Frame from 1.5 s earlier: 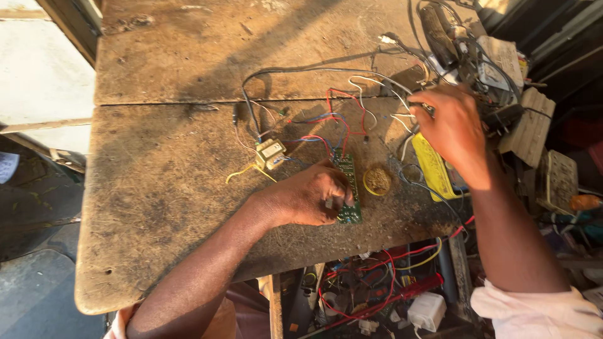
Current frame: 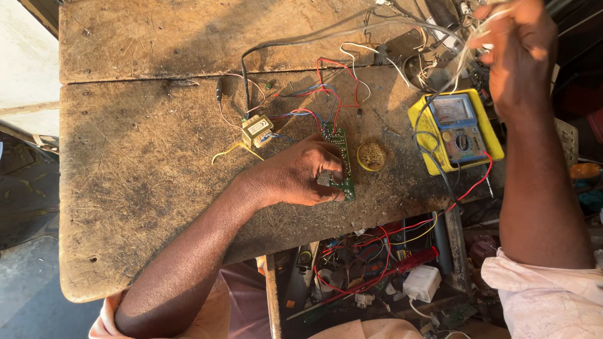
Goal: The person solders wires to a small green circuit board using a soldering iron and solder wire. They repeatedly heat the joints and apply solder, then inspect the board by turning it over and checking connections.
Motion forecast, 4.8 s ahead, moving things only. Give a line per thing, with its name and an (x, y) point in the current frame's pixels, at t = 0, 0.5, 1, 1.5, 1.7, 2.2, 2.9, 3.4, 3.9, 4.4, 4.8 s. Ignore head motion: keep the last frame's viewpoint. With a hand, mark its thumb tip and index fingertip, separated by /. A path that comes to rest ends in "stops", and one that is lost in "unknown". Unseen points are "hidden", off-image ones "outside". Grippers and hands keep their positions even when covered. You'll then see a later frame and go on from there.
white wire: (476, 38) (485, 31) (358, 196) (328, 193) (320, 203) (325, 246) (315, 239) stops
left hand: (341, 201)/(339, 186) (343, 201)/(341, 187) (346, 159)/(361, 157) (338, 137)/(343, 134) (336, 137)/(343, 133) (348, 176)/(358, 130) (347, 181)/(354, 173) (347, 176)/(350, 169) (347, 177)/(351, 174) (347, 171)/(353, 165) (347, 172)/(351, 166)
right hand: (508, 5)/(486, 21) (562, 43)/(542, 32) (378, 214)/(367, 200) (337, 251)/(331, 229) (326, 269)/(319, 242) (365, 179)/(369, 160) (361, 176)/(356, 175) (369, 176)/(371, 162) (356, 175)/(365, 171) (376, 169)/(394, 136) (372, 170)/(396, 138)

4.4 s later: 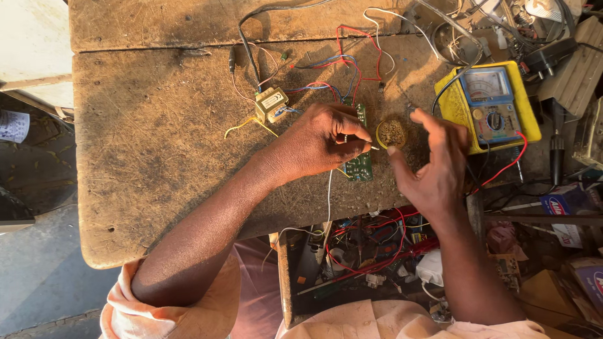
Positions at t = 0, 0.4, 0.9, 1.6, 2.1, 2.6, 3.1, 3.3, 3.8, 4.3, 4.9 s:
white wire: (329, 217) (329, 217) (330, 217) (324, 225) (322, 227) (321, 230) (320, 231) (320, 232) (317, 231) (311, 229) (319, 230)
small round yellow flux tin: (392, 134) (399, 133) (380, 147) (402, 138) stops
soldering iron: (557, 143) (557, 143) (557, 143) (557, 143) (557, 143) (557, 143) (557, 143) (557, 143) (557, 143) (551, 163) (522, 179)
left hand: (365, 150)/(371, 144) (364, 151)/(369, 145) (366, 150)/(365, 142) (361, 174)/(368, 163) (361, 179)/(369, 167) (358, 183)/(366, 171) (357, 185)/(363, 173) (357, 186)/(365, 173) (353, 185)/(360, 171) (339, 186)/(346, 174) (359, 184)/(366, 170)
right hand: (395, 148)/(417, 113) (391, 150)/(419, 116) (374, 160)/(396, 133) (396, 152)/(428, 119) (404, 153)/(423, 134) (407, 155)/(421, 138) (406, 155)/(420, 138) (406, 155)/(419, 138) (460, 170)/(492, 156) (544, 177)/(561, 173) (564, 209)/(576, 203)

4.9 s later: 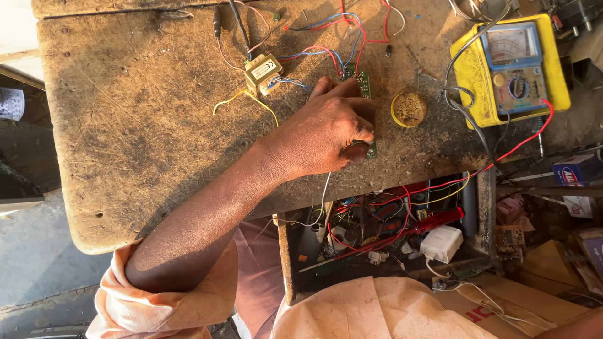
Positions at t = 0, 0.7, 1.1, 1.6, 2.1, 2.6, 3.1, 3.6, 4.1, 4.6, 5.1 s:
green circuit board: (364, 111) (367, 110) (367, 110) (368, 110) (369, 111) (367, 110) (367, 111) (361, 113) (363, 113) (368, 110) (384, 110)
white wire: (321, 207) (327, 206) (327, 207) (327, 207) (328, 207) (327, 207) (326, 207) (316, 209) (322, 208) (327, 204) (337, 198)
soldering iron: (541, 151) (485, 181) (480, 178) (475, 180) (475, 182) (486, 179) (533, 155) (574, 134) outside (581, 119) (581, 119)
left hand: (363, 160)/(370, 145) (365, 158)/(374, 143) (367, 158)/(374, 145) (366, 157)/(373, 145) (370, 157)/(375, 144) (367, 158)/(375, 145) (368, 160)/(375, 144) (352, 163)/(361, 147) (359, 158)/(368, 144) (368, 151)/(374, 140) (389, 132)/(391, 123)
right hand: (582, 182)/(596, 176) (506, 197)/(528, 186) (502, 196)/(516, 181) (495, 204)/(499, 184) (498, 210)/(499, 186) (512, 203)/(525, 189) unknown

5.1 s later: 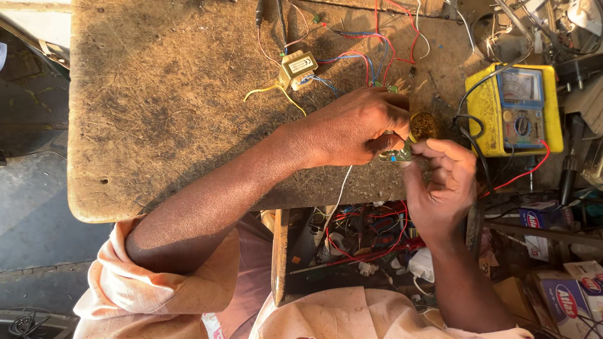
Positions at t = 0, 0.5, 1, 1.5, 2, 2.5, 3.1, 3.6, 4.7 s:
green circuit board: (396, 127) (396, 127) (394, 127) (387, 127) stops
left hand: (396, 148)/(401, 140) (399, 148)/(396, 141) (398, 151)/(394, 142) (393, 155)/(389, 145) (384, 158)/(386, 144) (386, 158)/(387, 145) (365, 117)/(381, 100) (363, 127)/(372, 112) (365, 130)/(371, 117)
right hand: (405, 159)/(432, 140) (393, 166)/(425, 151) (389, 165)/(431, 152) (414, 167)/(422, 153) (394, 177)/(397, 161) (386, 176)/(414, 169) (379, 176)/(412, 150) (377, 171)/(407, 151) (385, 169)/(406, 152)

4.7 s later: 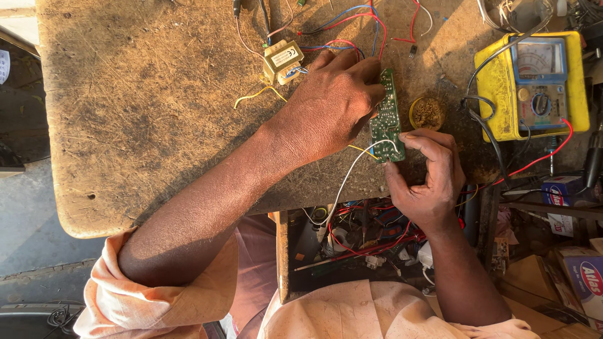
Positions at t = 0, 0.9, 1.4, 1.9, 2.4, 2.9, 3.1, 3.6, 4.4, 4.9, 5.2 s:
green circuit board: (386, 117) (389, 113) (398, 108) (394, 108) (381, 106) (380, 105) (382, 105) stops
left hand: (367, 118)/(372, 104) (378, 108)/(384, 92) (378, 100)/(392, 87) (377, 97)/(389, 86) (364, 93)/(372, 86) (364, 91)/(375, 78) (373, 94)/(381, 79) (375, 99)/(387, 80) (379, 101)/(389, 83) stops
right hand: (390, 158)/(411, 139) (389, 164)/(416, 144) (392, 162)/(420, 147) (389, 159)/(417, 143) (380, 153)/(403, 138) (379, 152)/(400, 136) (381, 152)/(403, 136) (376, 156)/(386, 127) (371, 157)/(386, 130) (371, 156)/(382, 127) (371, 157)/(380, 132)

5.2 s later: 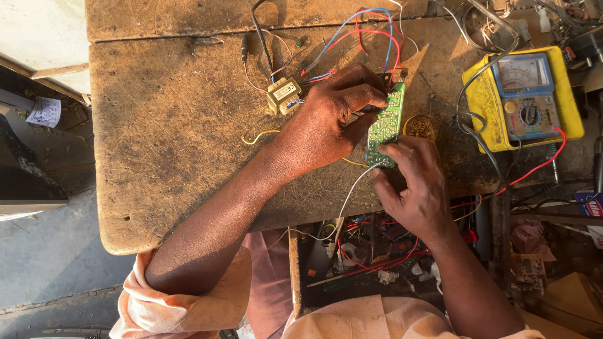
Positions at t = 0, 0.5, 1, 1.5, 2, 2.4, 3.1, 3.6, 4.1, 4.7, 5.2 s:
left hand: (378, 120)/(385, 107) (377, 120)/(384, 106) (376, 119)/(386, 102) (380, 119)/(387, 99) (380, 118)/(387, 96) (380, 119)/(394, 92) (376, 127)/(393, 85) (369, 136)/(367, 94) (366, 140)/(359, 100) (365, 137)/(360, 98) (355, 131)/(360, 96)
right hand: (378, 173)/(383, 150) (380, 171)/(392, 148) (393, 171)/(411, 138) (390, 165)/(409, 132) (370, 156)/(397, 121) (391, 152)/(400, 128) (395, 150)/(416, 125) (383, 154)/(412, 127) (378, 155)/(409, 130) (377, 154)/(406, 130) (387, 156)/(422, 128)

